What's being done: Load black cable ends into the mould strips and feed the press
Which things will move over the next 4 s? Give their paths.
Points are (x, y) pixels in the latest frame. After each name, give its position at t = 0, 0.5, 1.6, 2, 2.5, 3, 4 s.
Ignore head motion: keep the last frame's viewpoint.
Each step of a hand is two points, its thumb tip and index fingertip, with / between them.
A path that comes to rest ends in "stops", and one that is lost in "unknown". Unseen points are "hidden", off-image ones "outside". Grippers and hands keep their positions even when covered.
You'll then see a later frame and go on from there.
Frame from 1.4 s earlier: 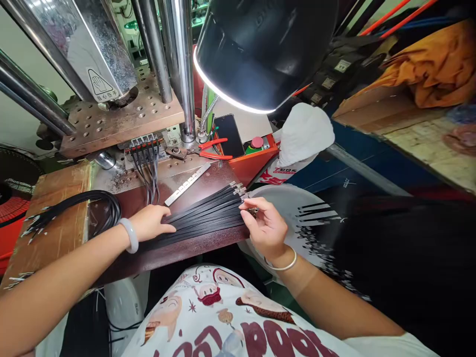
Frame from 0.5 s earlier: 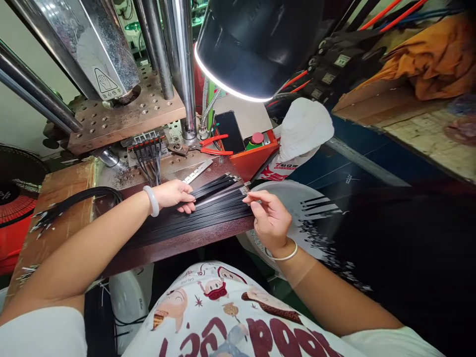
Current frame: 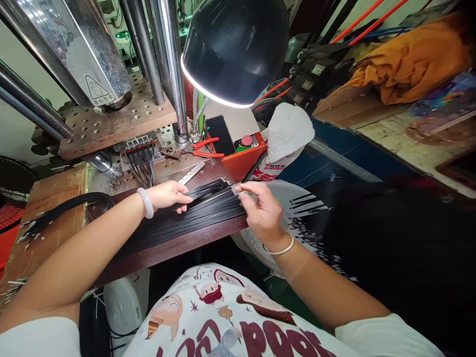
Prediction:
slotted metal mould strip: (190, 176) (190, 176) (190, 176) (190, 176) (186, 186) (184, 196) (180, 196)
bunch of black cables: (202, 191) (161, 208) (164, 204) (185, 215) (189, 218) (184, 217) (180, 216)
left hand: (199, 202)/(188, 204) (178, 189)/(187, 186) (167, 180)/(172, 179) (177, 191)/(185, 194) (182, 199)/(190, 200) (173, 195)/(180, 196) (155, 194)/(162, 190)
right hand: (237, 195)/(231, 184) (181, 186)/(173, 185) (184, 187)/(179, 190) (193, 192)/(189, 199) (197, 192)/(190, 198) (200, 187)/(196, 191) (212, 192)/(209, 189)

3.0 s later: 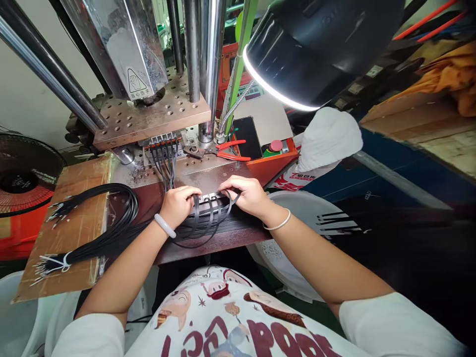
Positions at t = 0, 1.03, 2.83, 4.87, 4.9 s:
slotted metal mould strip: (164, 145) (164, 145) (164, 145) (176, 156) (179, 164)
bunch of black cables: (167, 170) (167, 170) (167, 170) (180, 180) (181, 186)
left hand: (194, 194)/(202, 197) (177, 191)/(183, 188) unknown
right hand: (224, 190)/(219, 194) (237, 196)/(233, 193) outside (182, 143)/(184, 146) (183, 148)/(185, 152)

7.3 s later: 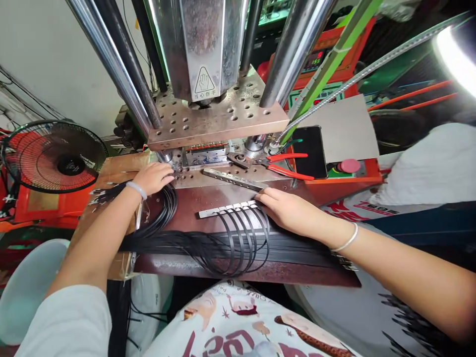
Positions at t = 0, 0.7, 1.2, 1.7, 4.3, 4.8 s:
slotted metal mould strip: (229, 208) (232, 213) (215, 148) (206, 154) hidden hidden
bunch of black cables: (244, 242) (244, 242) (217, 192) (202, 192) hidden (201, 179)
left hand: (167, 175)/(168, 172) (184, 218)/(166, 210) (189, 161)/(194, 155) (190, 158)/(202, 146) unknown
right hand: (261, 205)/(255, 204) (260, 208)/(254, 205) (245, 153)/(240, 151) (226, 152)/(219, 146) unknown

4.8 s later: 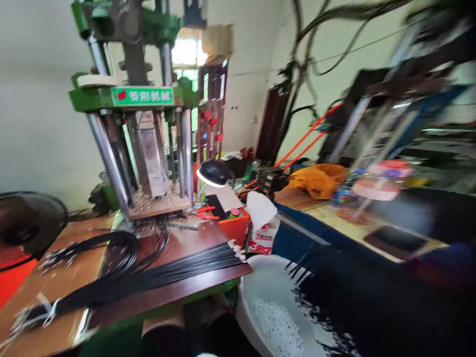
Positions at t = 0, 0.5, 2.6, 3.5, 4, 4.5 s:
slotted metal mould strip: (182, 226) (182, 226) (182, 226) (182, 226) (193, 253) (193, 253)
bunch of black cables: hidden hidden (180, 246) (186, 253) (193, 260) (196, 264)

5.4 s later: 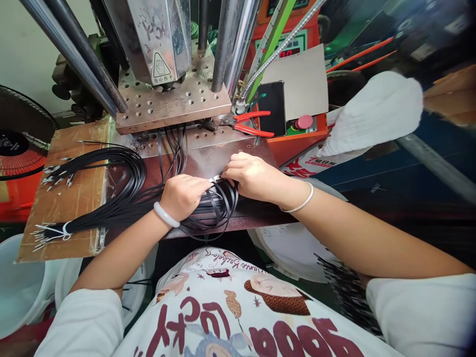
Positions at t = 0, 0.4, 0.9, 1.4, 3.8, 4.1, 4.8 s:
bunch of black cables: (174, 152) (174, 152) (174, 152) (174, 152) (166, 153) (155, 152) (94, 158)
left hand: (203, 186)/(211, 188) (190, 179)/(193, 181) (186, 177)/(198, 175) (186, 174)/(193, 175) (232, 180)/(236, 173) (141, 115)/(159, 139) (58, 119)/(68, 133)
right hand: (232, 178)/(227, 185) (255, 162)/(252, 165) (243, 173)/(233, 178) (229, 182)/(222, 176) (219, 85)/(179, 106) unknown

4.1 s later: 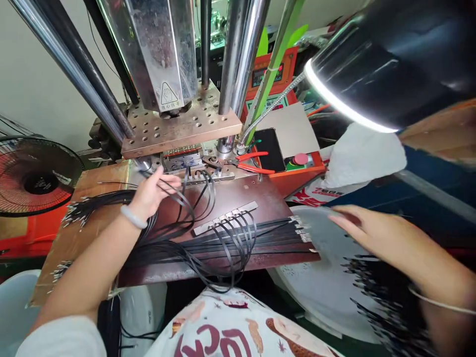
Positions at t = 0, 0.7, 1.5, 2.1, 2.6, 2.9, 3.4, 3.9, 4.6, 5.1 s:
slotted metal mould strip: (225, 218) (226, 219) (204, 209) (192, 167) (183, 162) (181, 162) (177, 158) (177, 158) hidden hidden
bunch of black cables: (177, 196) (126, 202) (133, 206) (140, 211) stops
bunch of black cables: (234, 250) (234, 250) (234, 250) (202, 200) (184, 194) (183, 194) stops
left hand: (164, 165)/(178, 182) (101, 171)/(107, 181) (125, 184)/(116, 193) (171, 179)/(174, 177) (169, 170)/(180, 158) (164, 177)/(167, 165) (170, 334)/(179, 314) (146, 260)/(165, 251) (151, 270)/(170, 261) (205, 260)/(215, 240)

